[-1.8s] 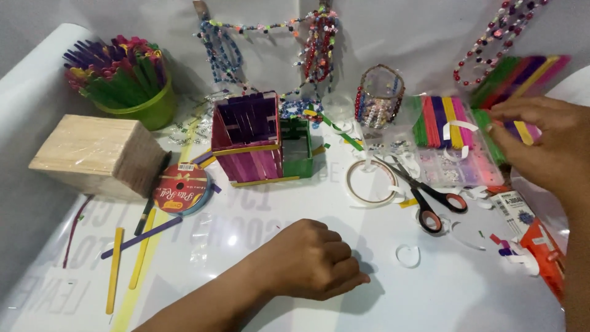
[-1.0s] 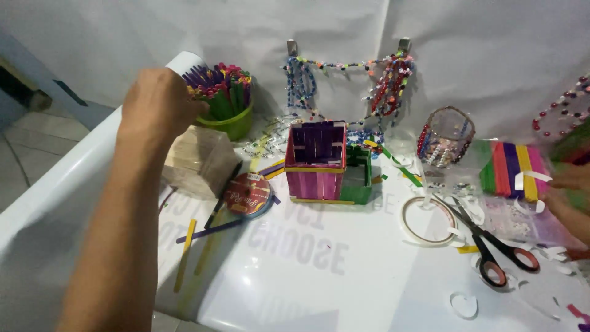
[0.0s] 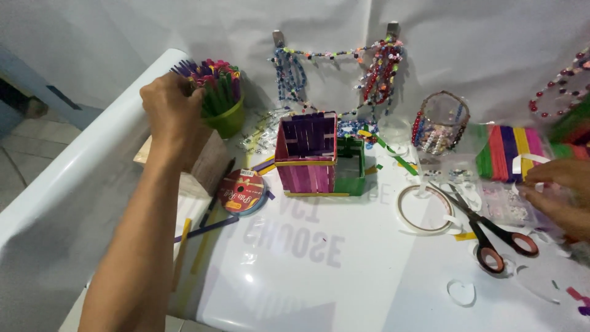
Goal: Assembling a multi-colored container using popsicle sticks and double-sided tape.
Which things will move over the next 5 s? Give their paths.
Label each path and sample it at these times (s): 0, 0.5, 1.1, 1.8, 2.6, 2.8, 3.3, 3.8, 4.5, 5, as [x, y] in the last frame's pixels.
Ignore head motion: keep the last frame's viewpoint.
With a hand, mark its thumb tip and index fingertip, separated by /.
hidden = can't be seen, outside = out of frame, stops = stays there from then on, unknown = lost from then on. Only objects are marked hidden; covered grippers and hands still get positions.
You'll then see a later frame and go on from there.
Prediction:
green popsicle stick: hidden hidden hidden [259, 158] [259, 158] [259, 158] [259, 158] [256, 159] [236, 162] [312, 252]
green popsicle stick: hidden hidden hidden [189, 79] [196, 87] [175, 53] [366, 276] stops
green popsicle stick: hidden hidden hidden hidden hidden [176, 55] [362, 279] stops
left hand: [198, 92]/[187, 90] [208, 95]/[199, 95] [175, 81]/[180, 91] [168, 71]/[171, 64] [182, 70]/[182, 61] [141, 28]/[145, 34] [371, 251]/[358, 210] [243, 152]/[245, 155] [251, 173]/[237, 150] [301, 268]/[318, 248]
right hand: [518, 194]/[523, 183] [515, 203]/[515, 183] [517, 202]/[516, 182] [515, 202]/[511, 184] [511, 209]/[510, 194] [510, 210]/[508, 196] [513, 208]/[510, 196] [512, 207]/[511, 191] [512, 207]/[513, 193] [490, 222]/[482, 196]

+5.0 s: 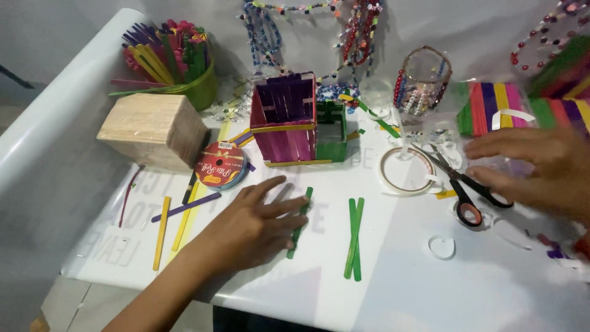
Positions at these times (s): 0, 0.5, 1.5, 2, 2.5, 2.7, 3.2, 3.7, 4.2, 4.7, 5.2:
multi-colored popsicle stick container: [293, 123] [293, 123] [293, 116] [298, 113] [331, 179] [344, 183] [332, 182] [330, 184] [327, 141] [292, 117] [295, 118]
green popsicle stick: [354, 238] [336, 243] [313, 243] [313, 243] [313, 243] [313, 243] [313, 243] [313, 243] [313, 243] [313, 243] [325, 242]
left hand: [289, 238]/[304, 217] [311, 257]/[312, 215] [315, 268]/[308, 235] [298, 255]/[287, 229] [298, 255]/[285, 224] [300, 255]/[286, 225] [297, 255]/[282, 227] [295, 257]/[280, 225] [298, 256]/[285, 222] [296, 259]/[288, 226] [304, 260]/[292, 217]
right hand: [474, 181]/[466, 155] [341, 248]/[337, 219] [318, 155]/[315, 65] [316, 153]/[313, 98] [360, 232]/[344, 150] [368, 174]/[351, 163] [357, 239]/[341, 165] [347, 168]/[326, 163] [348, 195]/[339, 124] [313, 161]/[304, 92] [328, 245]/[324, 209]

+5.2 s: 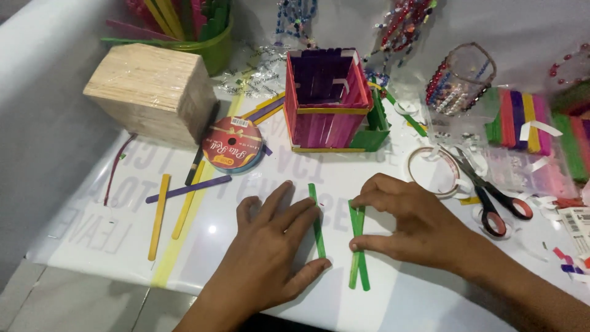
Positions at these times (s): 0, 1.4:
green popsicle stick: [357, 247] [373, 265]
left hand: [329, 264]/[317, 215] [344, 273]/[342, 219]
right hand: [352, 247]/[350, 208] [368, 257]/[352, 224]

